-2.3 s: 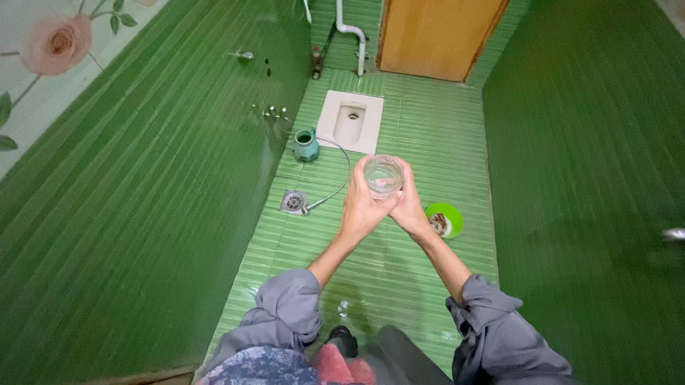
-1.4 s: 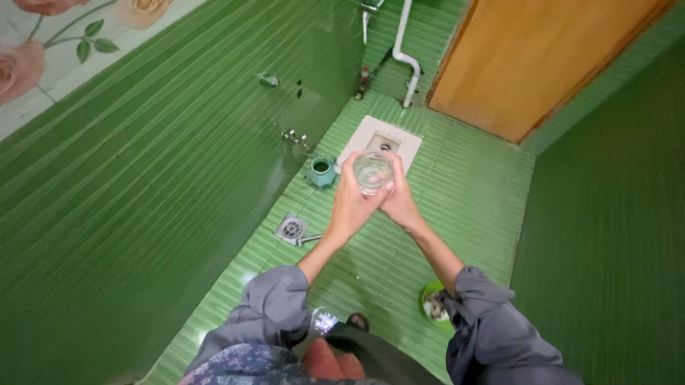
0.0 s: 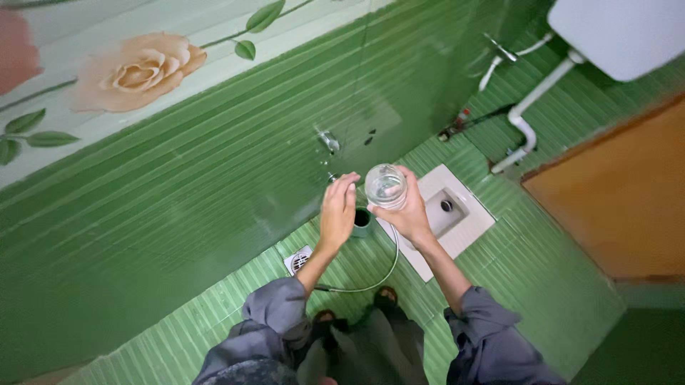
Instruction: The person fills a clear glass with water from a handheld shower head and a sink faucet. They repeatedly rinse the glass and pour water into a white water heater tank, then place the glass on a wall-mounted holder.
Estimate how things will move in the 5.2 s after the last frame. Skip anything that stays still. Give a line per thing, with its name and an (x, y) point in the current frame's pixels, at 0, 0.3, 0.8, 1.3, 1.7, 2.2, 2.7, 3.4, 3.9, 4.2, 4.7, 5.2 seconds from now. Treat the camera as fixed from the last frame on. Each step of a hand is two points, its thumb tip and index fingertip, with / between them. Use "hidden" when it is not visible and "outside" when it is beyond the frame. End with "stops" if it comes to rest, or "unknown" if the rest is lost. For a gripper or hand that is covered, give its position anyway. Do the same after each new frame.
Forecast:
clear glass jar: (386, 186) (368, 155) (363, 135) (360, 131) (371, 135) (377, 165) (375, 179) (372, 177) (362, 171) (359, 163) (359, 164) (365, 166)
left hand: (351, 186)/(356, 178) (352, 169)/(352, 148) (339, 159)/(327, 135) (339, 151)/(341, 139) (339, 141)/(338, 140) (353, 176)/(358, 165) (358, 186)/(365, 179) (350, 194)/(353, 189) (343, 187)/(345, 178) (339, 179)/(339, 170) (338, 180)/(343, 172) (344, 177)/(348, 173)
right hand: (371, 207)/(393, 168) (362, 175)/(375, 136) (356, 153)/(368, 117) (357, 150)/(364, 113) (362, 154)/(374, 120) (369, 181)/(382, 150) (379, 193)/(379, 164) (367, 192)/(377, 165) (368, 183)/(365, 157) (361, 176)/(360, 148) (366, 177)/(360, 150) (368, 178)/(367, 151)

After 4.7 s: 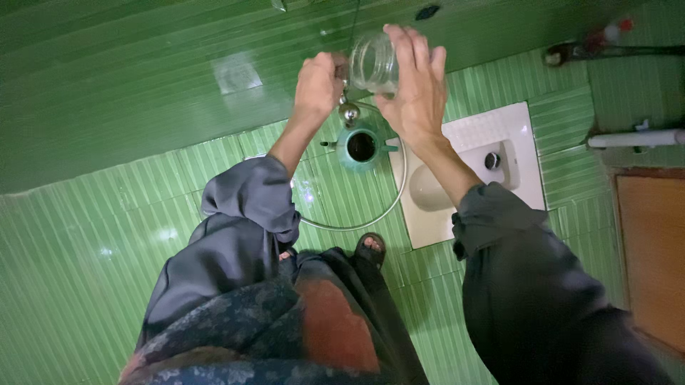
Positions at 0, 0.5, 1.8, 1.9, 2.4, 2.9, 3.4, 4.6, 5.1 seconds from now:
clear glass jar: (376, 63) (386, 74) (342, 135) (319, 148) (215, 217) (204, 237) (262, 211) (281, 194) (329, 189)
chrome handheld sprayer with hose: hidden hidden (276, 209) (276, 209) (276, 209) (276, 209) (276, 209) (275, 183) (315, 173)
left hand: (332, 78)/(347, 64) (342, 78)/(353, 72) (302, 105)/(303, 98) (284, 113)/(287, 109) (187, 193)/(192, 182) (199, 241)/(198, 231) (277, 210)/(271, 210) (292, 192)/(285, 192) (332, 191)/(330, 190)
right hand: (381, 98)/(390, 29) (384, 103)/(403, 38) (326, 167)/(355, 101) (310, 181)/(327, 118) (213, 242)/(211, 190) (203, 255)/(198, 219) (261, 225)/(263, 199) (277, 209)/(280, 179) (316, 207)/(336, 166)

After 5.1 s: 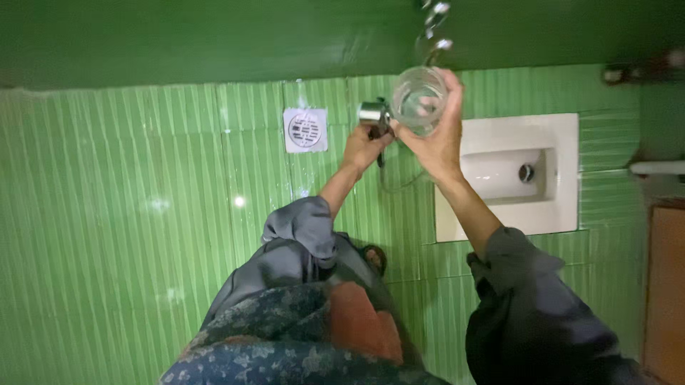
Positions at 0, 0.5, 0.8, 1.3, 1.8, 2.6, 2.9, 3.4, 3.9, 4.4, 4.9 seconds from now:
clear glass jar: (420, 99) outside outside outside outside outside outside hidden hidden hidden hidden
chrome handheld sprayer with hose: (375, 115) (485, 111) (551, 81) (638, 73) (605, 78) outside outside hidden hidden hidden outside
left hand: (392, 135)/(387, 135) (497, 144)/(490, 135) (578, 115)/(568, 103) outside/(683, 92) (635, 102)/(633, 93) outside outside unknown
right hand: (395, 123)/(440, 70) (631, 127)/outside outside outside outside outside outside unknown

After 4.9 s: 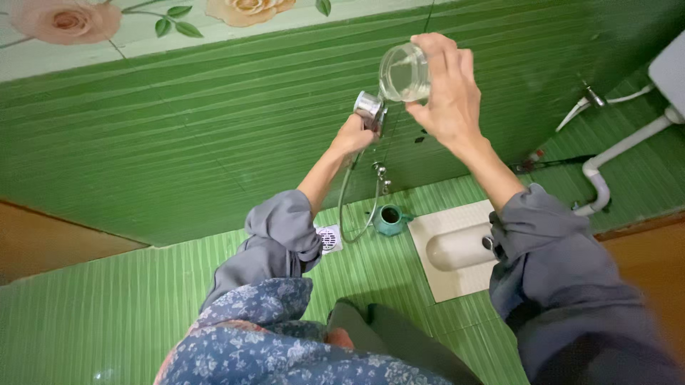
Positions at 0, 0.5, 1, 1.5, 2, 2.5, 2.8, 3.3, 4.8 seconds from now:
clear glass jar: (407, 73) (415, 55) (409, 52) (401, 49) (394, 62) (398, 73) (391, 77) (390, 65) hidden
chrome handheld sprayer with hose: (370, 110) (372, 110) (356, 91) (361, 101) (358, 93) (347, 84) (344, 74) (349, 86) (357, 85)
left hand: (374, 136)/(376, 133) (377, 139)/(382, 129) (371, 115)/(373, 107) (366, 129)/(377, 117) (371, 120)/(372, 111) (363, 107)/(363, 97) (362, 98)/(363, 90) (360, 110)/(357, 102) (369, 113)/(364, 102)
right hand: (410, 102)/(415, 42) (414, 85)/(425, 21) (414, 83)/(414, 20) (404, 81)/(412, 17) (406, 89)/(398, 29) (405, 102)/(410, 45) (406, 100)/(400, 46) (405, 90)/(409, 43) unknown

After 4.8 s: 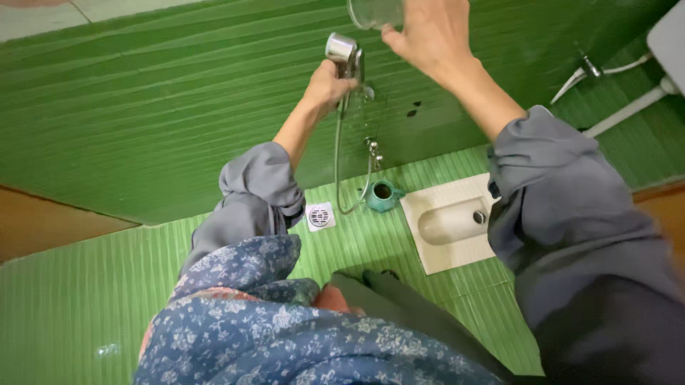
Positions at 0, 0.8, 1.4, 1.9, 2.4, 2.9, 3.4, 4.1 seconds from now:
clear glass jar: hidden (415, 66) (422, 63) (422, 82) (409, 77) stops
chrome handheld sprayer with hose: (345, 52) (372, 50) (377, 51) (375, 66) (375, 62) (367, 70) (371, 76) (375, 58)
left hand: (358, 83)/(353, 71) (377, 74)/(373, 67) (383, 73)/(377, 64) (379, 85)/(375, 80) (381, 79)/(377, 72) (373, 89)/(365, 79) (370, 88)/(359, 72) (379, 99)/(380, 65)

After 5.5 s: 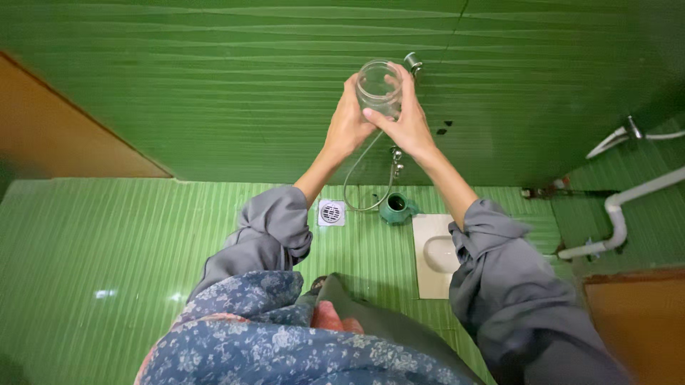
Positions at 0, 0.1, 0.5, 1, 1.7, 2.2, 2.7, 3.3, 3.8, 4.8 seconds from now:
clear glass jar: (380, 90) (375, 93) (332, 110) (207, 140) outside outside outside outside outside outside
left hand: (385, 119)/(363, 72) (376, 123)/(357, 75) (342, 139)/(307, 96) (240, 160)/(162, 132) outside outside outside outside outside outside
right hand: (365, 114)/(394, 63) (362, 118)/(389, 65) (326, 137)/(339, 80) (211, 166)/(205, 110) outside outside outside outside outside outside

